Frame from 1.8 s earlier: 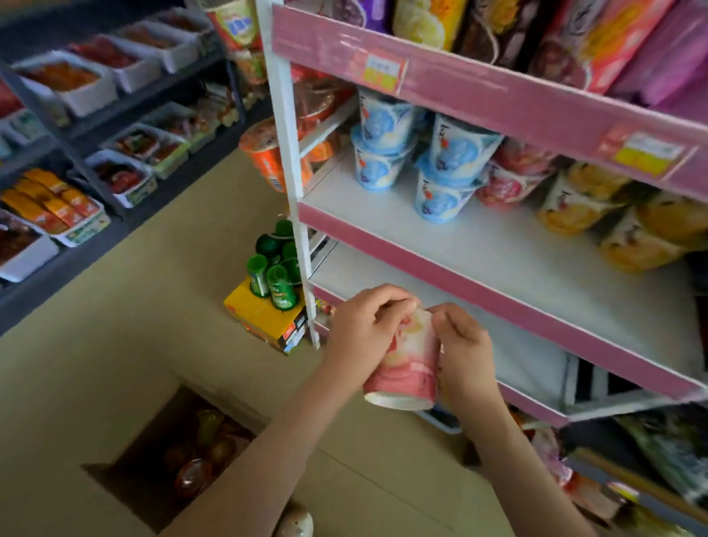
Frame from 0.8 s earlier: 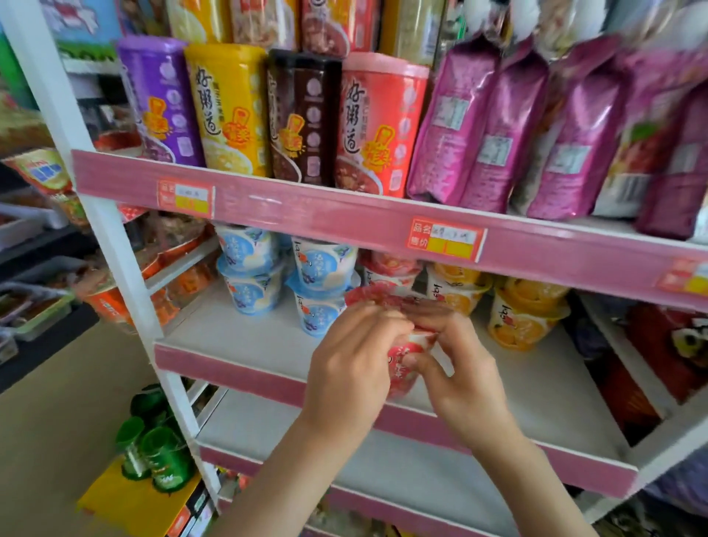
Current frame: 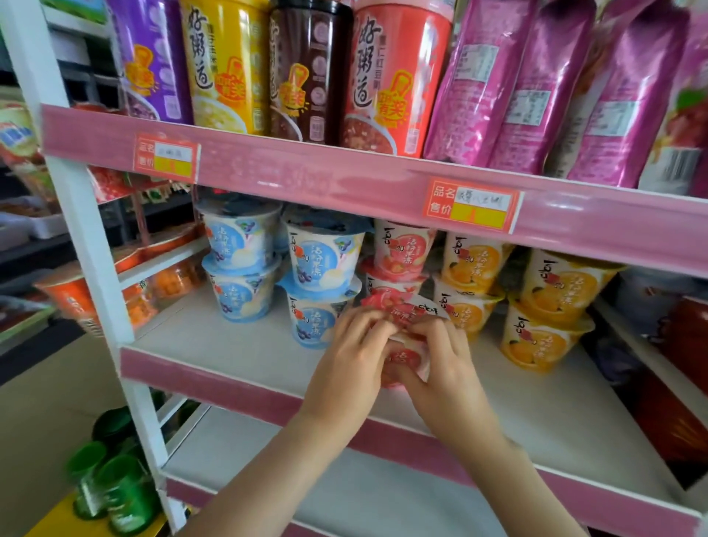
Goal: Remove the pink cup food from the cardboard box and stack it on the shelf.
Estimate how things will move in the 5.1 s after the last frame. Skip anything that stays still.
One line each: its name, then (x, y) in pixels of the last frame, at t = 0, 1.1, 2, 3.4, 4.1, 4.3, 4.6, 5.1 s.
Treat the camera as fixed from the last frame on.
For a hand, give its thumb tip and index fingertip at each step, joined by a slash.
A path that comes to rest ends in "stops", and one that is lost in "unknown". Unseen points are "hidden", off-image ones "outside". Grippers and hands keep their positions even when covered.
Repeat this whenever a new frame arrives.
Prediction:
pink strawberry jelly tub: (402, 347) (405, 325) stops
pink strawberry jelly tub: hidden hidden outside outside outside (161, 499) (252, 417) (387, 355)
left hand: (389, 339)/(392, 328) (304, 438)/(310, 381) outside outside outside (115, 483)/(147, 469) (207, 397)/(229, 391) (330, 345)/(363, 339)
right hand: (405, 365)/(409, 335) (329, 459)/(340, 390) outside outside outside/(85, 520) (156, 524)/(189, 435) (232, 462)/(272, 389) (341, 412)/(400, 344)

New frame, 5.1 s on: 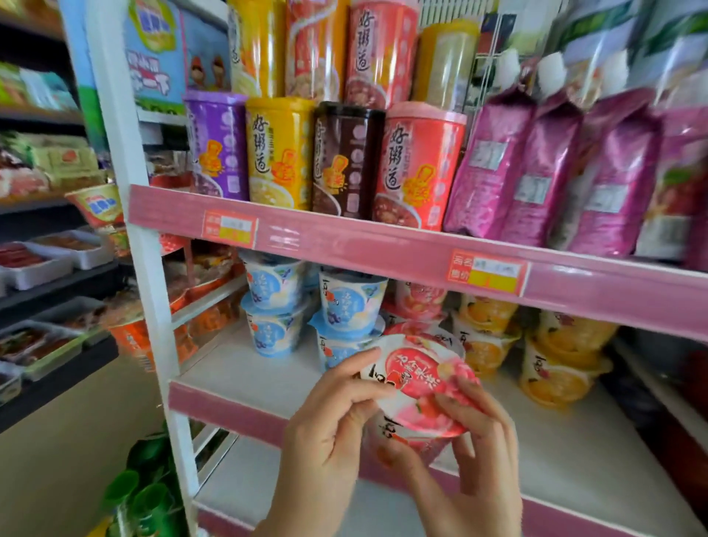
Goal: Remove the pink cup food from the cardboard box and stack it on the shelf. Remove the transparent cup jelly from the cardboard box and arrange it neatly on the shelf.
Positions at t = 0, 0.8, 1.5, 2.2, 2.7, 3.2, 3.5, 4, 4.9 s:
pink strawberry jelly tub: (416, 401) (437, 338) (440, 302) (448, 282) stops
left hand: (366, 389)/(395, 386) (420, 313)/(431, 310) (418, 316)/(423, 284) (309, 471)/(323, 441) outside outside outside outside outside
right hand: (375, 450)/(427, 391) (414, 340)/(452, 312) (415, 333)/(476, 285) (318, 467)/(325, 433) outside outside outside outside outside

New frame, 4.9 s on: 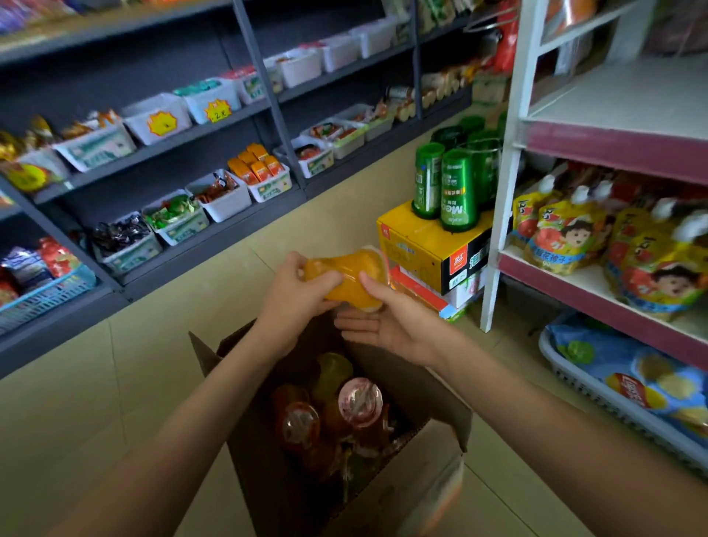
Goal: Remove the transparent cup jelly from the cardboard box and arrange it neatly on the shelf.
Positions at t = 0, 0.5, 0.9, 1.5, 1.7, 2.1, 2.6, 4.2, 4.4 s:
clear cup of orange jelly: (348, 277) (520, 145) (650, 38) (660, 47) (670, 39) (665, 44) (676, 30) stops
open cardboard box: (337, 426) (337, 426) (337, 426) (337, 426) (337, 426) (337, 426) (337, 426) (320, 420) (318, 418)
left hand: (350, 271)/(323, 268) (516, 179)/(513, 147) (636, 62)/(654, 36) (650, 21)/(658, 21) (660, 14)/(664, 20) (645, 46)/(662, 33) (457, 204)/(479, 180) unknown
right hand: (358, 280)/(341, 298) (494, 146)/(480, 126) (611, 41)/(615, 31) (633, 50)/(647, 40) (651, 72)/(649, 41) (653, 74)/(665, 41) (471, 210)/(472, 174) (386, 406)/(340, 363) (371, 400)/(346, 354)

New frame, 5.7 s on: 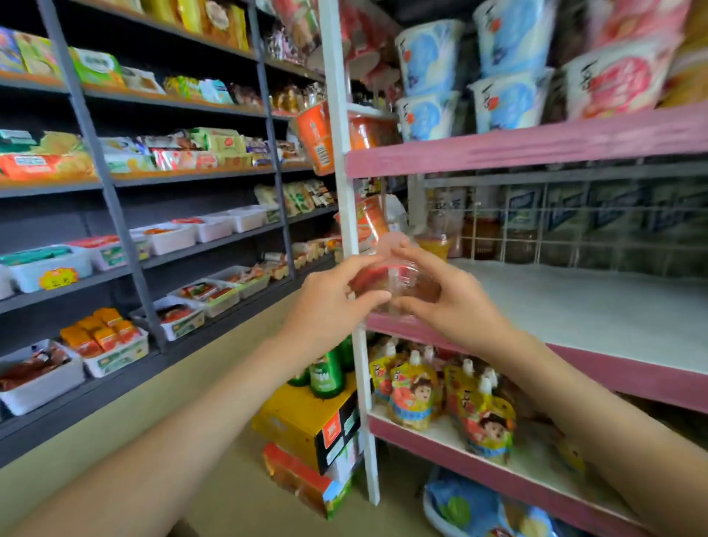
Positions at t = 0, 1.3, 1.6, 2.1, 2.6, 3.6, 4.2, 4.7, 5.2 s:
clear cup of pink jelly: (393, 286) (426, 266) (421, 264) (419, 257) stops
left hand: (389, 293)/(387, 256) (411, 242)/(421, 252) (398, 238)/(403, 258) (342, 377)/(344, 356) outside outside outside outside outside
right hand: (392, 304)/(389, 244) (426, 280)/(427, 271) (415, 280)/(421, 269) (366, 362)/(364, 326) outside outside outside outside outside

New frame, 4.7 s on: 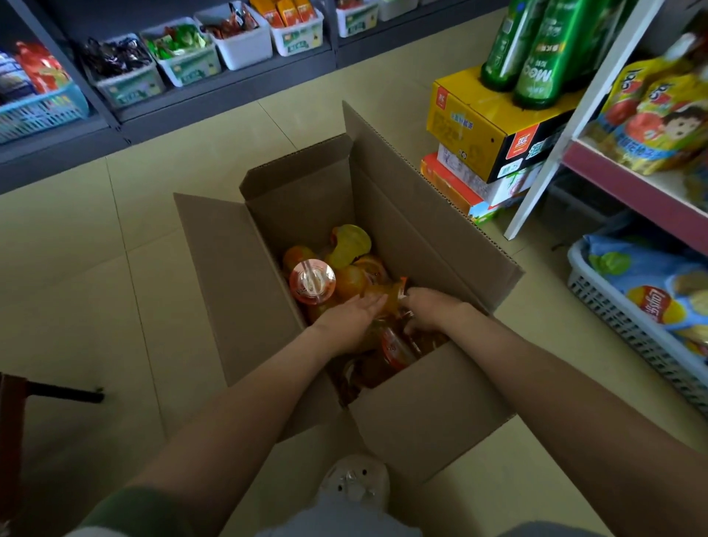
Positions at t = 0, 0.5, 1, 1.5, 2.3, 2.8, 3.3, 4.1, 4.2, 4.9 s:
clear cup of orange jelly: (387, 299) (391, 284) (396, 161) outside outside outside outside stops
clear cup of orange jelly: hidden hidden hidden hidden hidden hidden hidden (395, 341) (395, 341) (387, 361)
open cardboard box: (348, 293) (348, 293) (348, 293) (348, 293) (348, 293) (348, 293) (348, 293) (344, 265) (342, 270) (348, 285)
left hand: (366, 322)/(388, 285) (383, 282)/(388, 246) (386, 167)/(389, 125) outside outside outside (544, 95)/(560, 47) (381, 279)/(390, 241) (387, 292)/(397, 250) (364, 356)/(385, 352)
right hand: (404, 333)/(402, 309) (399, 281)/(391, 252) (407, 169)/(396, 119) outside outside outside (560, 84)/(590, 13) (413, 212)/(380, 182) (416, 230)/(383, 202) (413, 340)/(405, 284)

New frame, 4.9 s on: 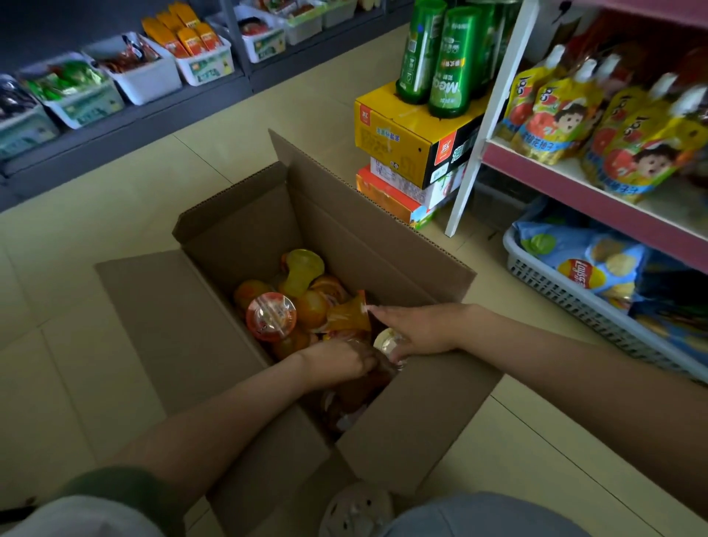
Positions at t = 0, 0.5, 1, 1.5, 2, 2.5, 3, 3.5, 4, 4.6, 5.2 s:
clear cup of orange jelly: (365, 382) (351, 293) (375, 21) outside outside outside outside outside hidden hidden hidden
left hand: (340, 382)/(361, 372) (343, 283)/(352, 263) (361, 10)/outside outside outside outside outside outside (354, 176)/(348, 153) (300, 310)/(291, 279) (331, 318)/(331, 277)
right hand: (387, 355)/(368, 301) (349, 289)/(342, 251) (382, 37)/outside outside outside outside outside outside (345, 178)/(318, 126) (348, 299)/(334, 250) (367, 328)/(344, 287)

